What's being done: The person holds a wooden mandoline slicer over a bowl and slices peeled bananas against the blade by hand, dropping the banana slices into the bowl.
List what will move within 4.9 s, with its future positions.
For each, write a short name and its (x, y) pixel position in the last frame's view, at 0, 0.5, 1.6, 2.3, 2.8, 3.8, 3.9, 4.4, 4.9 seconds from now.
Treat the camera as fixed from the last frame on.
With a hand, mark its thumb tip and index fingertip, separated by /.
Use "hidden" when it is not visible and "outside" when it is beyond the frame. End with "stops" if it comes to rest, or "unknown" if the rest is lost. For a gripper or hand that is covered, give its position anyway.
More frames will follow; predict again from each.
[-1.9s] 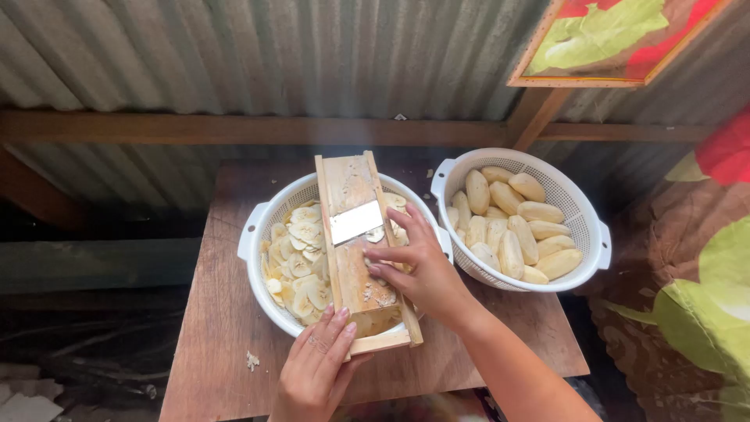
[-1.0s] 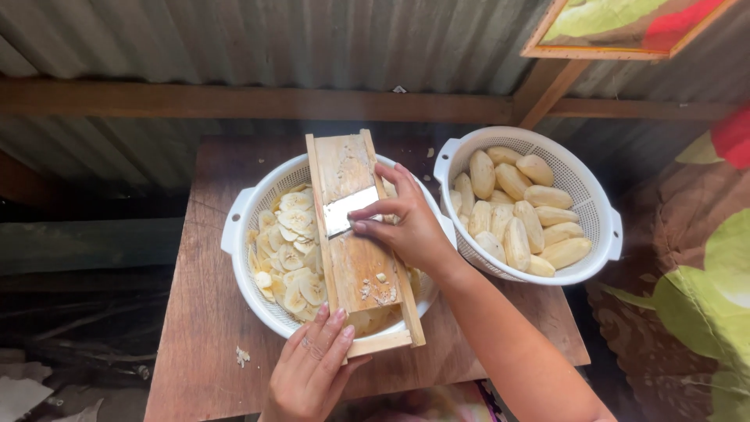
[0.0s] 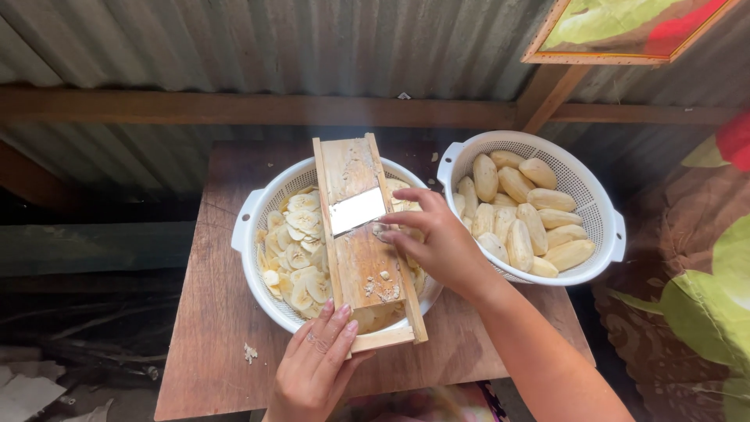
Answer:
wooden mandoline slicer: (364, 239) (364, 239) (332, 190) (329, 198) (365, 229) (365, 235) stops
peeled banana: (485, 177) (485, 177) (485, 177) (490, 176) (481, 179) (382, 171) (381, 178) (377, 180) (384, 184)
left hand: (362, 353)/(350, 323) (358, 352)/(345, 321) (289, 267)/(268, 222) (307, 297)/(283, 270) (354, 336)/(344, 308) (369, 351)/(353, 323) stops
right hand: (388, 239)/(381, 224) (384, 234)/(390, 231) (377, 165)/(361, 157) (492, 163)/(490, 158) (479, 186)/(490, 170) (373, 179)/(379, 144) (373, 189)/(379, 154) (369, 189)/(377, 153) (370, 194)/(385, 159)

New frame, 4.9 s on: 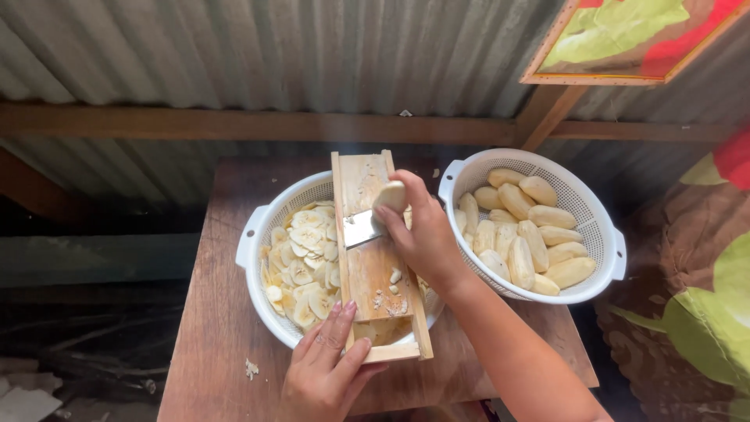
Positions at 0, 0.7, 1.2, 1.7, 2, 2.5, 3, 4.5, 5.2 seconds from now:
peeled banana: (390, 200) (401, 254) (394, 253) (400, 258) (390, 206) (388, 190) (379, 175) (386, 261) (385, 199)
right hand: (377, 210)/(392, 175) (391, 267)/(405, 232) (381, 269)/(396, 231) (385, 271)/(401, 236) (376, 210)/(392, 181) (372, 194)/(388, 171) (369, 180)/(386, 155) (374, 273)/(386, 244) (368, 210)/(383, 183)

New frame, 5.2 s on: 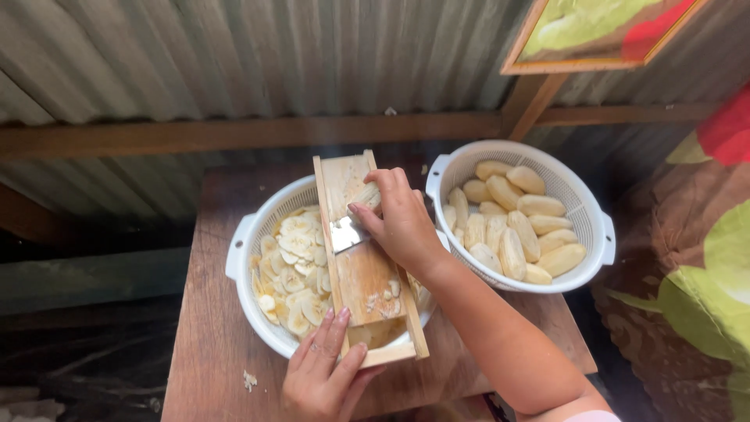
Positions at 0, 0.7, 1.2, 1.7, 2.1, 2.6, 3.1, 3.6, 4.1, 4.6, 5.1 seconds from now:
wooden mandoline slicer: (364, 254) (359, 256) (291, 227) (361, 261) (258, 236) (329, 257) (374, 258) stops
peeled banana: (367, 197) (389, 185) (420, 205) (441, 305) (366, 344) (374, 362) (461, 245) (391, 279) (387, 251) (382, 223) (377, 215)
left hand: (379, 367)/(360, 343) (361, 367)/(337, 350) (238, 347)/(230, 320) (333, 374)/(318, 344) (189, 371)/(181, 341) (284, 396)/(274, 363) (371, 375)/(350, 357) (381, 364)/(364, 338) (383, 365)/(364, 344) stops
right hand: (352, 209)/(366, 181) (384, 180)/(386, 171) (437, 200)/(420, 186) (443, 324)/(455, 283) (354, 363)/(379, 321) (355, 382)/(377, 337) (450, 258)/(471, 237) (390, 296)/(391, 267) (385, 263)/(392, 242) (376, 227)/(384, 208) (367, 217)/(379, 205)

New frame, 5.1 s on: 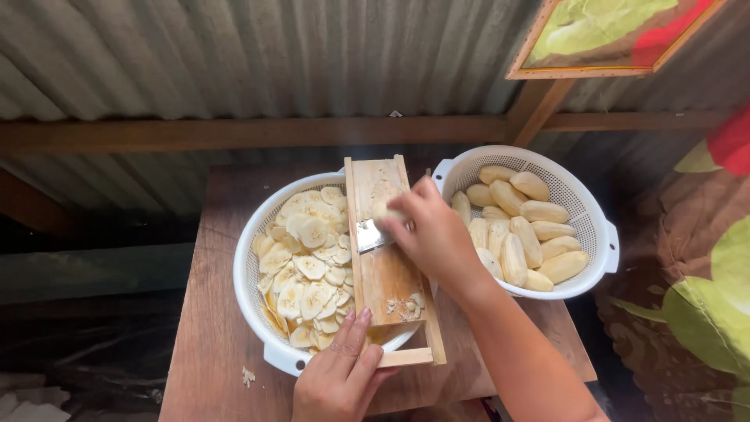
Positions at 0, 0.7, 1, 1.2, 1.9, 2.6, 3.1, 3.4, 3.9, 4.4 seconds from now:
peeled banana: (390, 218) (402, 282) (393, 213) (400, 280) (398, 242) (390, 207) (390, 219) (393, 255) (388, 221) (392, 252)
right hand: (381, 220)/(392, 209) (401, 298)/(405, 280) (389, 221)/(397, 209) (401, 292)/(405, 275) (402, 253)/(406, 238) (388, 213)/(396, 202) (391, 221)/(399, 208) (393, 265)/(401, 253) (383, 229)/(395, 214) (398, 271)/(394, 250)

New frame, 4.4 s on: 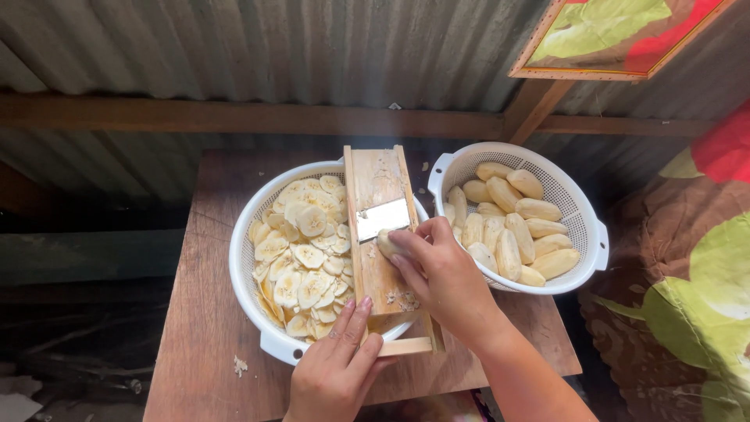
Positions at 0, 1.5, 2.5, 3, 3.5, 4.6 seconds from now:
peeled banana: (390, 243) (388, 186) (392, 233) (389, 263) (396, 267) (396, 263)
right hand: (396, 262)/(393, 241) (383, 198)/(391, 185) (393, 242)/(400, 232) (392, 278)/(397, 261) (397, 276)/(403, 261) (400, 277)/(408, 263)

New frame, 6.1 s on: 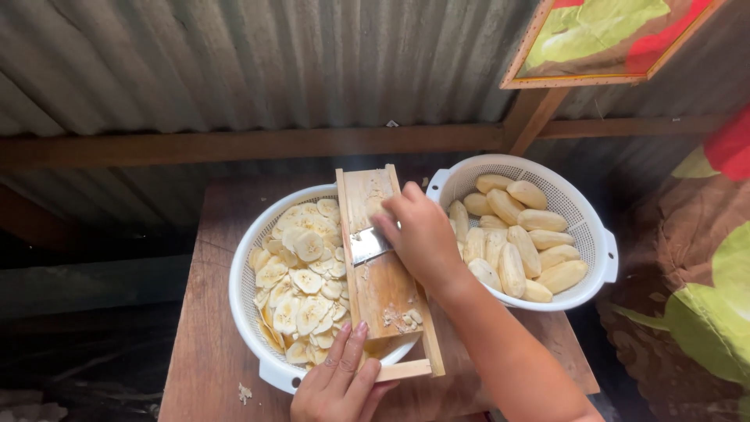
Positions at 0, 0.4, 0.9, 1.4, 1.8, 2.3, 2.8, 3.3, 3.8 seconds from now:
peeled banana: (377, 210) (385, 230) (385, 269) (381, 218) (389, 286) (387, 279) (386, 255) (390, 227) (385, 219)
right hand: (375, 217)/(383, 210) (385, 233)/(395, 222) (396, 292)/(388, 262) (385, 233)/(381, 213) (397, 303)/(386, 272) (394, 299)/(384, 271) (394, 268)/(385, 244) (393, 238)/(388, 215) (384, 231)/(380, 211)

